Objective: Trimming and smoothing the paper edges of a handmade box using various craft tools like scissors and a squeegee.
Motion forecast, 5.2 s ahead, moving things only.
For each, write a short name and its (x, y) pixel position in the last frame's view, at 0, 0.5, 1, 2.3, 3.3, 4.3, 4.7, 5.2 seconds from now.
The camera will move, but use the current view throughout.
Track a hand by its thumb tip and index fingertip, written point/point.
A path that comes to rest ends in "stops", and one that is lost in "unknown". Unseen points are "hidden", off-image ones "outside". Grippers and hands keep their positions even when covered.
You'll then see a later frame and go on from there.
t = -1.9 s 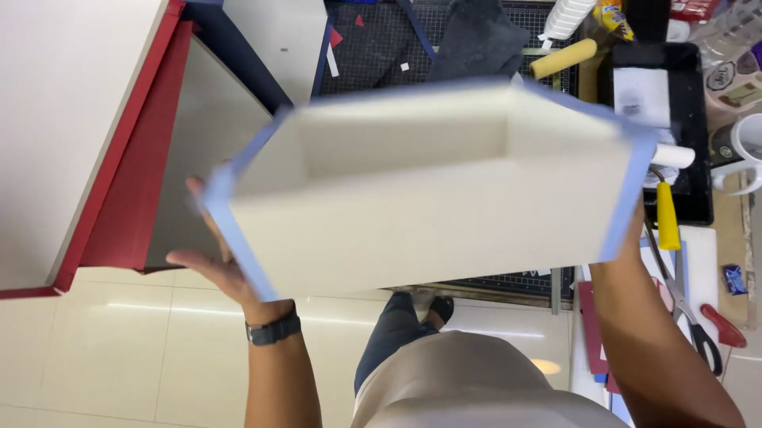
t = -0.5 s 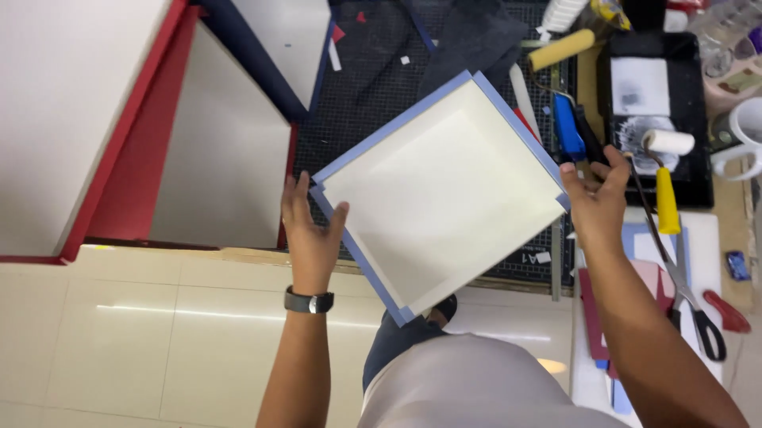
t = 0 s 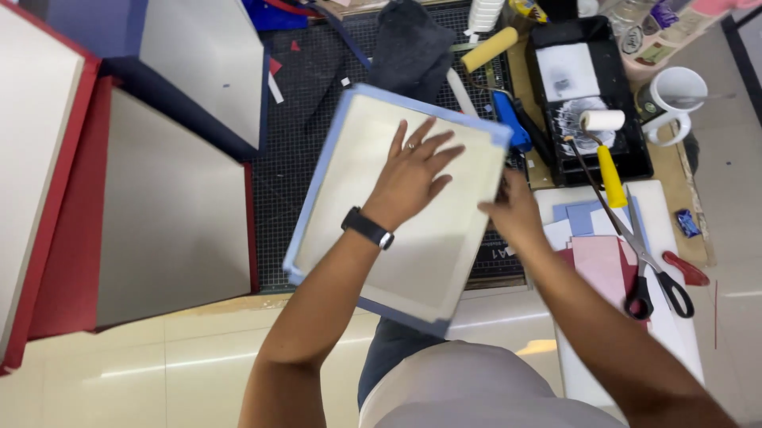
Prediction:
white box with light blue paper edges: (399, 212) (391, 233) (385, 232) (369, 227) (369, 229) (363, 232) stops
small black-handled scissors: hidden (377, 135) (499, 155) (528, 197) (522, 192) (494, 209) (488, 208) (507, 162)
left hand: (449, 178)/(463, 149) (361, 151)/(370, 100) (388, 154)/(399, 128) (493, 202)/(500, 140) (493, 201)/(500, 147) (478, 206)/(497, 150) (478, 207)/(496, 153) (444, 169)/(444, 136)
right hand: (480, 199)/(501, 169) (368, 143)/(366, 125) (503, 164)/(506, 152) (540, 223)/(556, 208) (533, 211)/(552, 204) (489, 233)/(502, 220) (481, 224)/(496, 219) (499, 180)/(518, 176)

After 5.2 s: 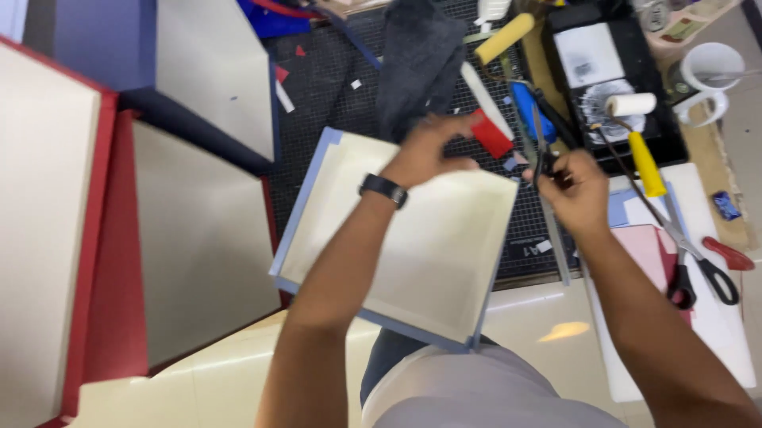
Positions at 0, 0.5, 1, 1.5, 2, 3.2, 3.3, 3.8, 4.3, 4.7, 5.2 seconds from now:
white box with light blue paper edges: (395, 238) (395, 236) (397, 235) (398, 235) (400, 235) (395, 227) (396, 226) (398, 218) (407, 235) (414, 249) (409, 254)
small black-handled scissors: (542, 155) (390, 144) (374, 139) (368, 134) (368, 132) (554, 207) (561, 232) (561, 262) (540, 283) (532, 273) (527, 265)
left hand: (480, 168)/(478, 133) (333, 134)/(331, 94) (331, 129)/(323, 97) (330, 130)/(314, 95) (329, 129)/(308, 95) (482, 257)/(492, 219) (468, 282)/(488, 254) (519, 266)/(511, 259) (515, 283)/(511, 275) (523, 294)/(522, 287) (517, 292)/(520, 284)
right hand: (534, 174)/(555, 168) (401, 166)/(416, 142) (387, 160)/(402, 147) (383, 150)/(393, 145) (381, 145)/(394, 141) (538, 224)/(553, 235) (553, 247)/(564, 253) (554, 286)/(568, 286) (541, 303)/(559, 292) (532, 289)/(550, 277) (533, 282)/(548, 265)

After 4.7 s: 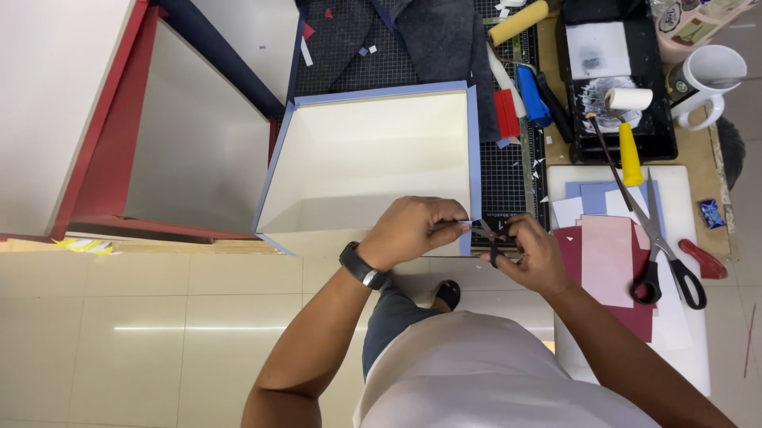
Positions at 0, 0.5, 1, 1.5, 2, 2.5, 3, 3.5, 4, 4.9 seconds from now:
white box with light blue paper edges: (371, 169) (366, 171) (369, 174) (373, 178) (386, 179) (385, 189) (378, 159) stops
small black-handled scissors: (493, 235) (488, 225) (486, 220) (502, 224) (479, 134) (465, 163) (476, 157) (488, 182) (531, 200) (526, 186)
left hand: (463, 225)/(465, 222) (458, 224)/(462, 217) (458, 223)/(462, 217) (467, 232)/(470, 228) (401, 295)/(405, 279) (426, 106)/(425, 84) (483, 129)/(484, 121) (506, 160)/(506, 155) (498, 176)/(520, 141) (493, 182)/(521, 136)
right hand: (490, 250)/(509, 240) (492, 242)/(507, 227) (486, 237)/(510, 220) (493, 228)/(513, 225) (480, 153)/(497, 140) (449, 178)/(480, 161) (451, 167)/(485, 161) (465, 194)/(494, 190) (533, 232)/(545, 228) (536, 211)/(546, 209)

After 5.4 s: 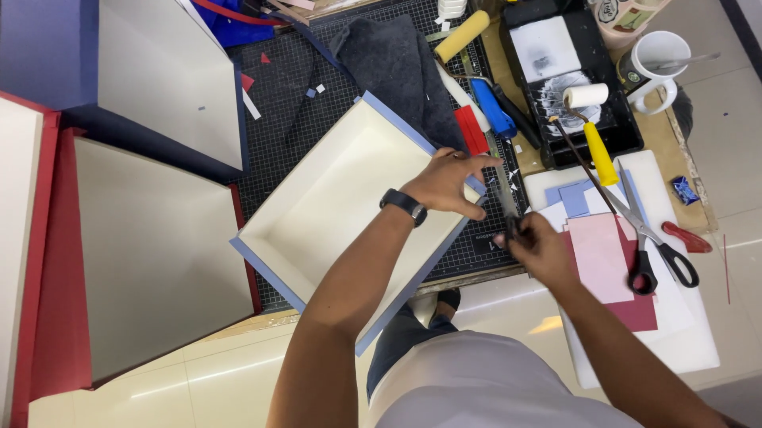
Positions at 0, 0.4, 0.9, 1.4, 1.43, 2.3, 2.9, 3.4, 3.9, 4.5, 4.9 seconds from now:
white box with light blue paper edges: (357, 220) (358, 220) (358, 218) (359, 221) (359, 221) (354, 222) (362, 226) (370, 229) (373, 235) stops
small black-handled scissors: (510, 216) (484, 217) (481, 211) (510, 197) (510, 197) (511, 206) stops
thin brown glue brush: (583, 164) (583, 164) (583, 164) (583, 164) (583, 164) (583, 164) (611, 102) (563, 51) (583, 82) (463, 149) (460, 146)
left hand: (484, 220)/(499, 165) (470, 216)/(495, 172) (472, 216)/(497, 173) (468, 208)/(494, 154) (468, 211)/(496, 155) (460, 187)/(492, 154) (401, 137)/(402, 104) (415, 136)/(404, 110) (426, 138)/(413, 121) (434, 146)/(410, 127) (432, 145)/(409, 129)
right hand: (497, 242)/(515, 233) (482, 235)/(501, 223) (477, 232)/(491, 224) (512, 223)/(525, 214) (513, 223)/(524, 216) (578, 198)/(595, 177) (612, 92)/(610, 101) (566, 34)/(566, 48) (592, 67)/(590, 81) (457, 140)/(447, 140) (454, 140)/(443, 140)

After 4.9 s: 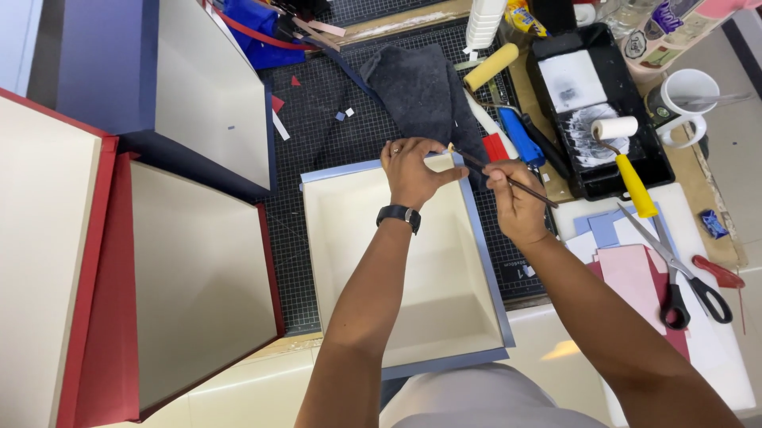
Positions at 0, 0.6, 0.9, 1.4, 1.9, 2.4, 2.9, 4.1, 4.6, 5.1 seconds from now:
thin brown glue brush: (502, 176) (500, 205) (500, 204) (502, 205) (508, 210) (678, 147) (660, 104) (563, 193) (569, 201) (546, 219)
left hand: (468, 172)/(444, 154) (451, 174)/(450, 154) (446, 167)/(449, 160) (451, 160)/(470, 117) (454, 151)/(479, 119) (464, 164)/(492, 129) (585, 287)/(523, 299) (492, 177)/(458, 122) (492, 178)/(459, 122) (462, 183)/(491, 165)
right hand: (497, 170)/(484, 169) (473, 206)/(486, 194) (469, 214)/(487, 200) (469, 217)/(487, 202) (467, 216)/(487, 203) (651, 128)/(647, 125) (642, 93)/(641, 96) (529, 177)/(522, 174) (532, 180)/(523, 178) (494, 219)/(519, 203)

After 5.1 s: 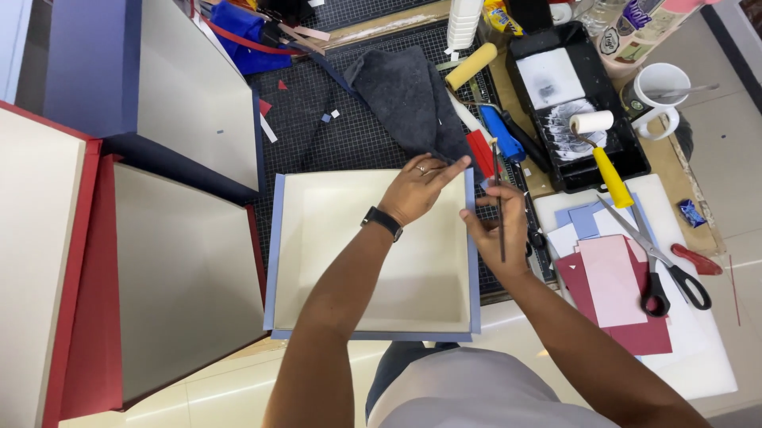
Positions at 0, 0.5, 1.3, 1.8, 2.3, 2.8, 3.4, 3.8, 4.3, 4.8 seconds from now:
white box with light blue paper edges: (374, 253) (370, 254) (373, 255) (385, 257) (389, 259) (398, 254) stops
thin brown glue brush: (499, 202) (493, 208) (493, 210) (511, 212) (464, 202) (340, 202) (340, 191) (356, 188) (534, 165) (570, 171)
left hand: (439, 177)/(464, 159) (461, 169)/(464, 165) (463, 174)/(459, 167) (475, 183)/(483, 150) (324, 179)/(296, 119) (309, 187)/(286, 144) (308, 187)/(287, 147) (308, 183)/(289, 146) (417, 132)/(413, 89) (422, 121)/(426, 125)
right hand: (467, 210)/(489, 193) (467, 217)/(487, 200) (465, 218)/(485, 202) (480, 220)/(506, 202) (461, 199)/(451, 184) (333, 197)/(326, 195) (332, 185)/(329, 185) (347, 179)/(344, 180) (531, 160)/(532, 148) (583, 178)/(564, 161)

